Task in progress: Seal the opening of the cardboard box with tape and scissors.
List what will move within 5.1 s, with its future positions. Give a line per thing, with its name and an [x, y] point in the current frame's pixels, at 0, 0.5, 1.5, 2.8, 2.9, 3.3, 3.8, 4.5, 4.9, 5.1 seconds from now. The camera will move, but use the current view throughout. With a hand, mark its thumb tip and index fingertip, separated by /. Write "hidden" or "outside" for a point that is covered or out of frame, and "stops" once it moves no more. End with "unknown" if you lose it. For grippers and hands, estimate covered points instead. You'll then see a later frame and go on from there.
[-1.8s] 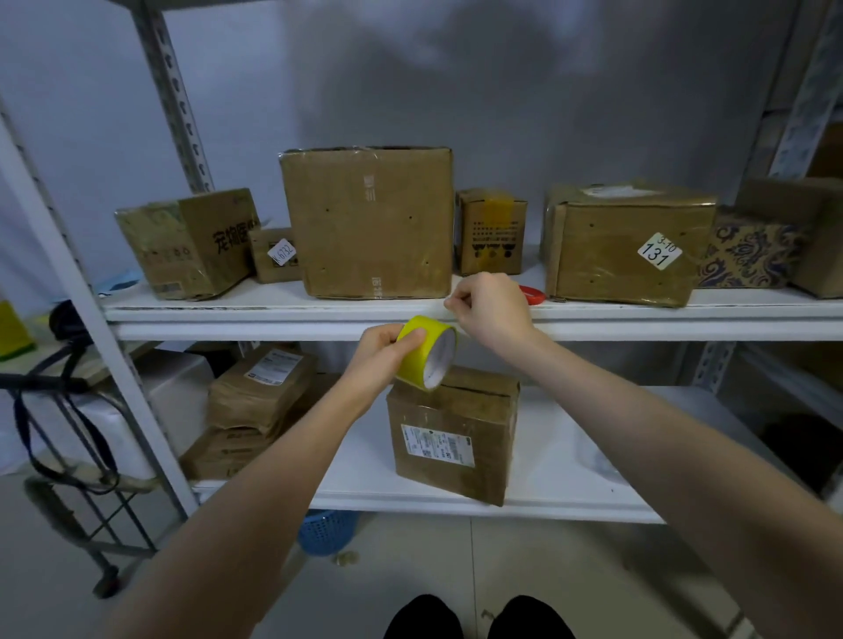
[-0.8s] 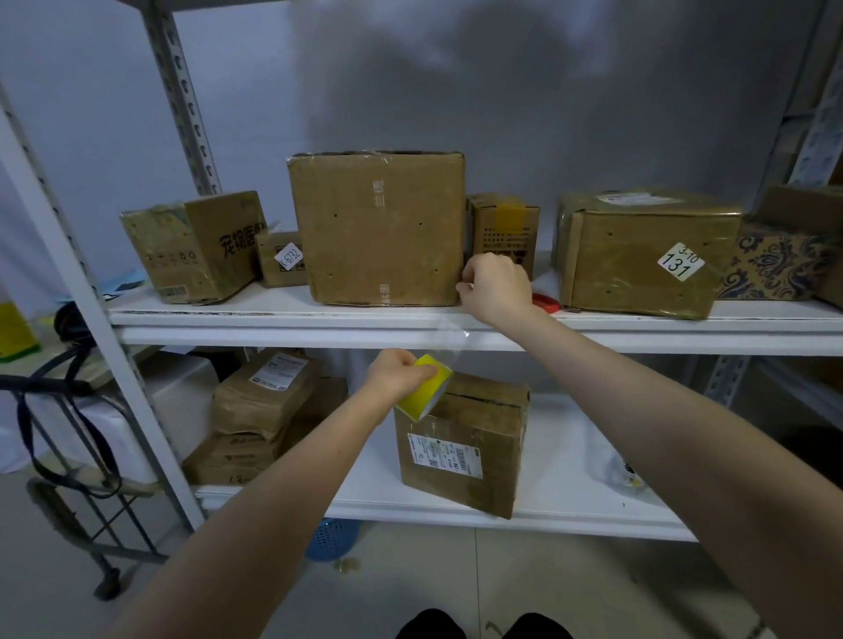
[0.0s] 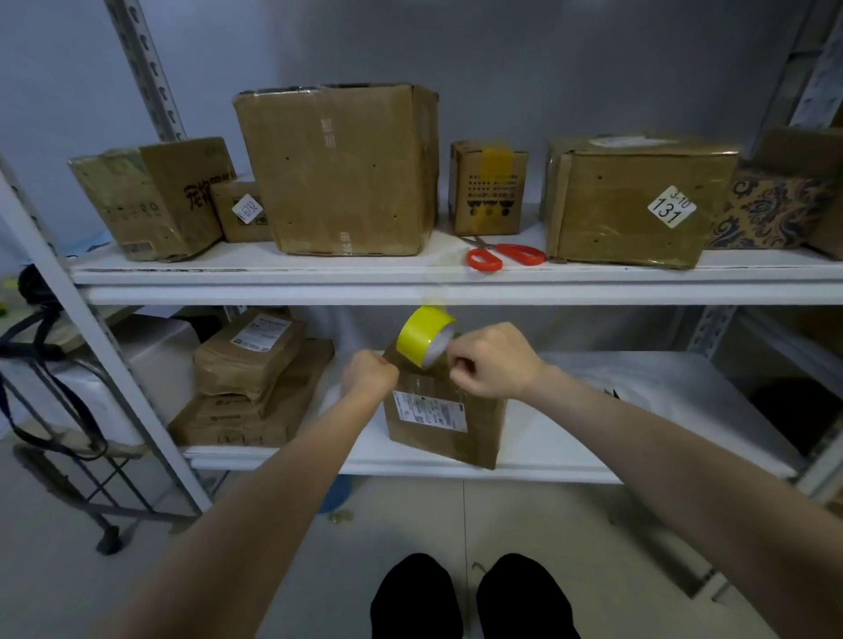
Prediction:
cardboard box with white shipping label: [444, 410] [454, 391] [568, 399] [499, 411] [496, 410] [494, 410] [494, 414] [498, 420] stops
left hand: [383, 368]/[386, 376] [418, 385]/[397, 370] [499, 374]/[512, 363] [448, 398]/[439, 378] [461, 399]/[435, 377] [465, 394]/[419, 374] [463, 400]/[418, 384] [460, 407]/[421, 382] [464, 391]/[419, 389] [465, 392]/[416, 388]
right hand: [456, 364]/[461, 371] [487, 377]/[508, 364] [495, 371]/[520, 339] [521, 402]/[551, 376] [515, 397]/[546, 373] [516, 394]/[544, 371] [509, 400]/[553, 381] [536, 392]/[559, 391] [551, 383]/[560, 385] [545, 383]/[557, 384]

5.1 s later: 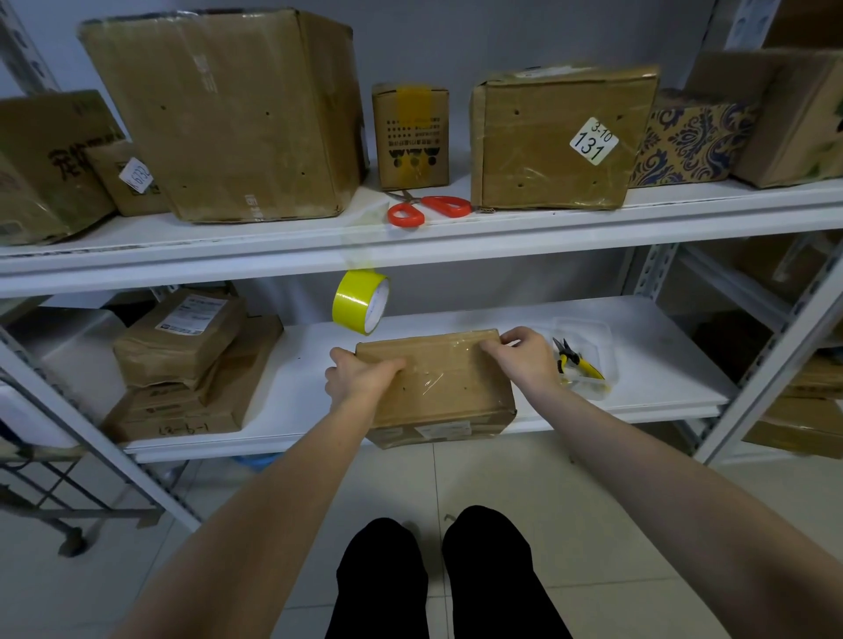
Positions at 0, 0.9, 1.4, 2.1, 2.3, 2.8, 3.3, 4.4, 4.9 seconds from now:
cardboard box with white shipping label: [436, 387] [438, 383] [476, 370] [457, 373] [453, 363] [469, 365] [446, 388] [445, 374] [450, 365]
left hand: [404, 357]/[355, 358] [372, 353]/[356, 361] [425, 326]/[439, 347] [396, 355]/[401, 347] [378, 346]/[375, 350] [408, 360]/[399, 369] [414, 355]/[392, 353] [409, 341]/[386, 344] [329, 328]/[338, 333]
right hand: [484, 340]/[498, 340] [486, 342]/[492, 333] [472, 360]/[440, 346] [518, 354]/[523, 348] [532, 349]/[526, 336] [505, 346]/[489, 322] [491, 351]/[479, 343] [453, 382]/[469, 340] [466, 352]/[450, 324]

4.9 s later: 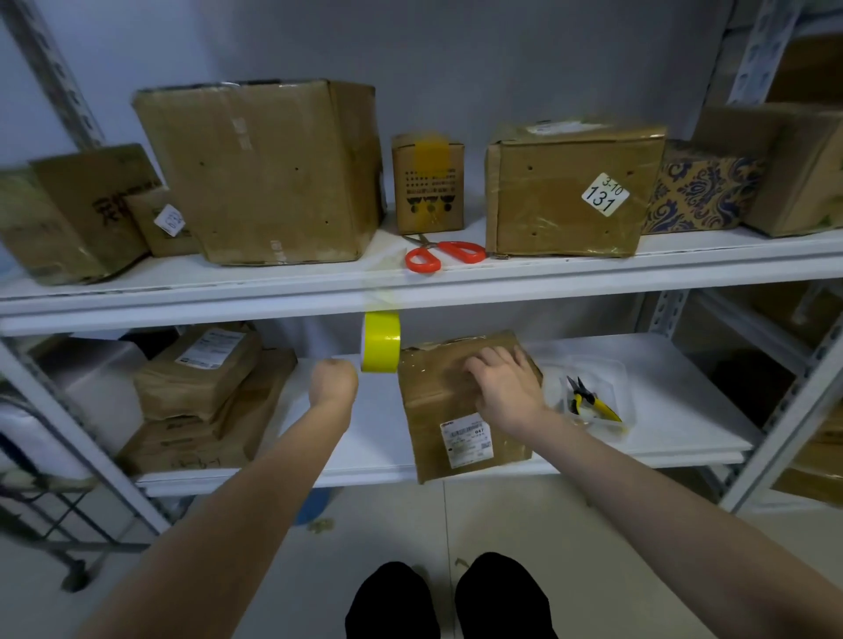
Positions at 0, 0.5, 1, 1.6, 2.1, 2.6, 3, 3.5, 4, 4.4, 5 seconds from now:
yellow tape roll: [381, 341] [377, 348] [351, 336] [364, 328] [345, 406] [364, 431] [360, 452] [342, 467] [392, 425] [453, 449] [462, 457]
left hand: [344, 366]/[353, 370] [376, 303]/[369, 322] [366, 288]/[344, 287] [370, 277]/[372, 290] [397, 355]/[387, 371] [417, 385]/[408, 401] [412, 412]/[405, 425] [404, 444]/[389, 461] [426, 383]/[418, 396] [459, 410]/[452, 405] [464, 417]/[450, 415]
right hand: [480, 392]/[464, 364] [428, 301]/[415, 291] [426, 280]/[406, 259] [426, 332]/[418, 320] [450, 314]/[408, 351] [436, 396]/[408, 390] [436, 427]/[432, 419] [450, 433]/[450, 438] [469, 353]/[462, 351] [449, 345]/[439, 341] [439, 367]/[429, 349]

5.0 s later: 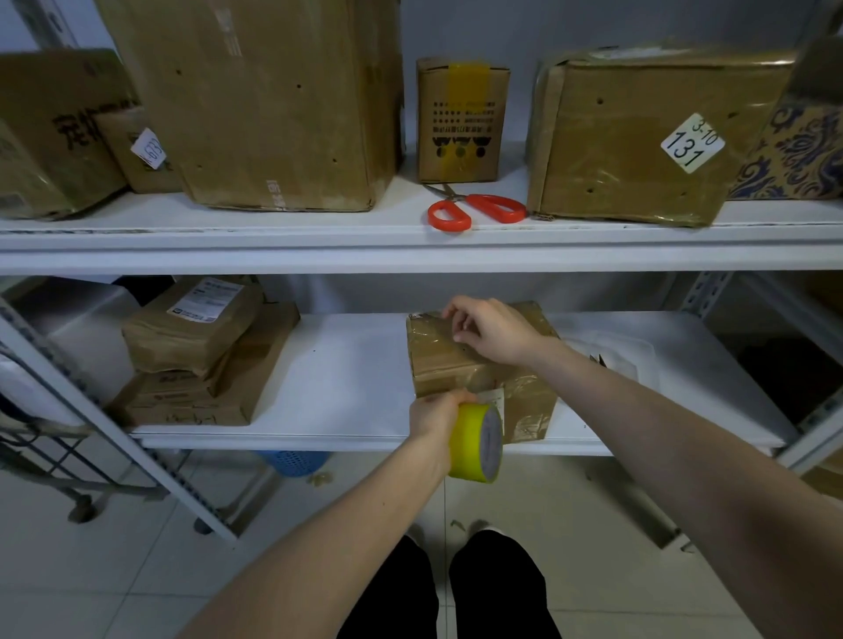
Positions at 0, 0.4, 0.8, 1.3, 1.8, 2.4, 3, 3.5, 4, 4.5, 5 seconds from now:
yellow tape roll: [476, 441] [470, 442] [470, 445] [467, 440] [419, 433] [439, 443] [444, 431] [444, 436] [433, 434] [438, 439] [447, 440]
cardboard box with white shipping label: [481, 372] [481, 372] [481, 372] [483, 374] [473, 389] stops
red-handled scissors: [468, 207] [468, 207] [468, 207] [468, 207] [468, 207] [468, 207] [468, 207] [437, 210] [443, 233] [537, 427] [512, 422]
left hand: [481, 398]/[465, 395] [476, 400]/[463, 395] [481, 399]/[466, 397] [476, 397]/[464, 395] [441, 390]/[428, 385] [446, 391]/[445, 401] [441, 393]/[438, 394] [446, 400]/[444, 394] [447, 402]/[439, 393] [449, 402]/[436, 394] [447, 407]/[438, 409]
right hand: [455, 340]/[445, 319] [473, 334]/[475, 325] [473, 344]/[473, 344] [474, 346]/[445, 326] [452, 372]/[456, 334] [456, 358]/[458, 326] [442, 335]/[444, 325] [446, 206]/[473, 202] [433, 240]/[482, 229] [502, 430]/[547, 457] [477, 422]/[518, 444]

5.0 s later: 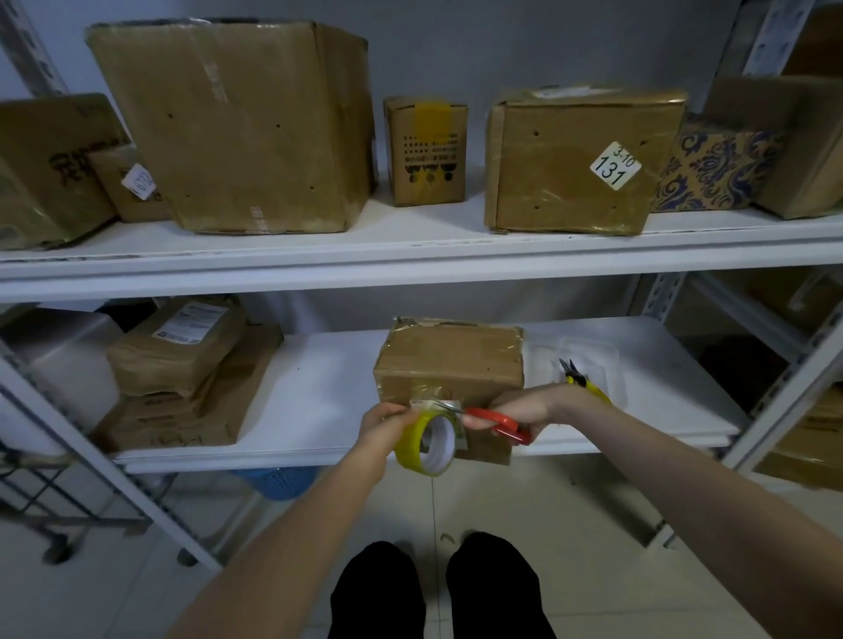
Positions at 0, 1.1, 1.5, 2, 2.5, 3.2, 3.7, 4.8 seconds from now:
yellow tape roll: [427, 443] [399, 444] [395, 439] [385, 448] [385, 460] [391, 430] [412, 456] [424, 432]
cardboard box with white shipping label: [449, 386] [449, 386] [449, 386] [449, 386] [444, 385] [432, 390] stops
red-handled scissors: [485, 420] [476, 368] [416, 225] [424, 226] stops
left hand: [425, 411]/[417, 414] [426, 408]/[413, 402] [418, 401]/[411, 390] [409, 410]/[403, 402] [405, 423]/[406, 418] [410, 388]/[413, 389] [431, 414]/[421, 374] [451, 375]/[441, 393]
right hand: [451, 420]/[491, 439] [467, 381]/[491, 385] [404, 224]/[440, 210] [402, 314]/[396, 309] [404, 384]/[424, 345] [428, 358]/[447, 386] [441, 407]/[443, 422] [462, 349]/[469, 356]

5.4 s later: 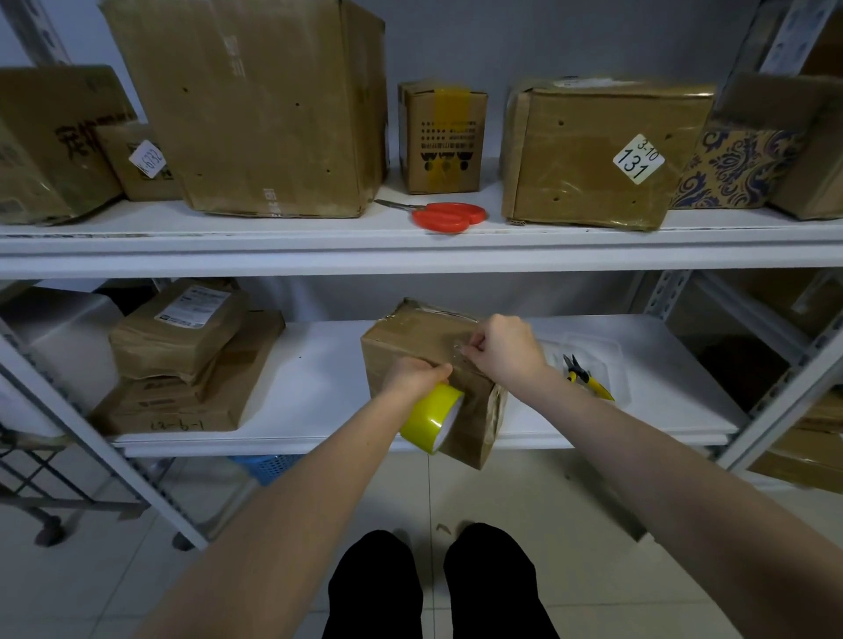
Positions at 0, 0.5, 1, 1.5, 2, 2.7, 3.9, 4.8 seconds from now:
yellow tape roll: [432, 416] [433, 420] [437, 419] [439, 423] [445, 426] [451, 430] [451, 430] [457, 429]
red-handled scissors: [440, 215] [440, 215] [440, 215] [440, 215] [440, 215] [440, 215] [440, 215] [448, 276]
left hand: [449, 364]/[444, 380] [449, 366]/[438, 375] [451, 365]/[442, 374] [452, 366]/[441, 376] [460, 398]/[443, 385] [428, 369]/[419, 362] [419, 362]/[431, 349] [458, 384]/[451, 393]
right hand: [463, 345]/[473, 351] [470, 345]/[498, 312] [463, 370]/[458, 338] [465, 378]/[461, 347] [450, 368]/[473, 364] [456, 374]/[474, 367] [467, 272]/[453, 260] [444, 280]/[468, 302]

